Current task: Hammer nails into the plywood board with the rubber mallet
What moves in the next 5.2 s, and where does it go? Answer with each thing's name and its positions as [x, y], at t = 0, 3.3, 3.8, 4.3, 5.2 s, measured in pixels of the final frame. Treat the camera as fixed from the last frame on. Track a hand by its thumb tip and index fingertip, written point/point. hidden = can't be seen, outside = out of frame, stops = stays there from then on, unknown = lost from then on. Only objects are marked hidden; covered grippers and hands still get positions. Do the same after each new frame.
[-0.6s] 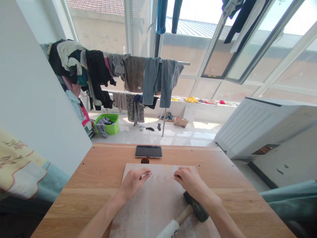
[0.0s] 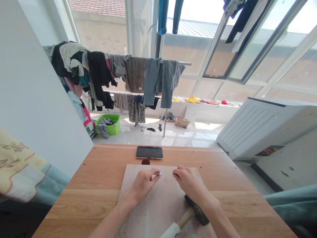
plywood board: [162, 205] hidden hidden [122, 216] [154, 215]
bunch of steel nails: [156, 175] [156, 201] stops
left hand: [159, 176]/[161, 174] outside/[96, 220] outside/[85, 224] [62, 227]/[66, 214] [87, 229]/[97, 221]

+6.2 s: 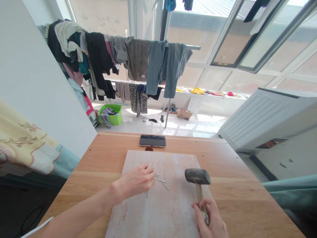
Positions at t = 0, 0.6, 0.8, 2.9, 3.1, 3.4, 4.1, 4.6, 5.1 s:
rubber mallet: [200, 195] [180, 191] [188, 193] hidden hidden [213, 185] [204, 180] [206, 182] [210, 193]
left hand: [150, 179]/[147, 183] [147, 182]/[148, 185] [153, 188]/[153, 191] [187, 166]/[188, 167] [186, 167]/[189, 164] [186, 167]/[189, 163] [183, 167]/[190, 163] [186, 168]/[189, 163] [182, 175]/[180, 167]
right hand: [195, 203]/[201, 210] [183, 203]/[178, 184] [190, 204]/[188, 185] unknown

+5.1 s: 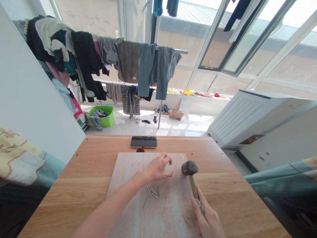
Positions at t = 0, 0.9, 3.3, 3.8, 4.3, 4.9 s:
rubber mallet: [194, 188] [195, 189] hidden hidden hidden [178, 179]
left hand: [172, 175]/[171, 167] [167, 169]/[170, 168] [158, 170]/[163, 169] [159, 164]/[160, 169] [161, 165]/[165, 162] [162, 165]/[166, 162]

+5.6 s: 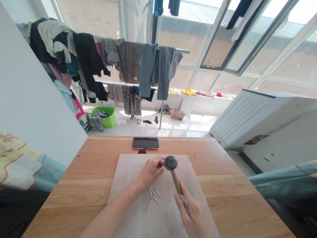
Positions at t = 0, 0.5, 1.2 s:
rubber mallet: [177, 183] [186, 190] [184, 191]
left hand: [163, 168]/[167, 162] [161, 198]/[162, 201] [157, 167]/[160, 167]
right hand: [178, 195]/[178, 179] [186, 203]/[185, 187] [185, 204]/[183, 189]

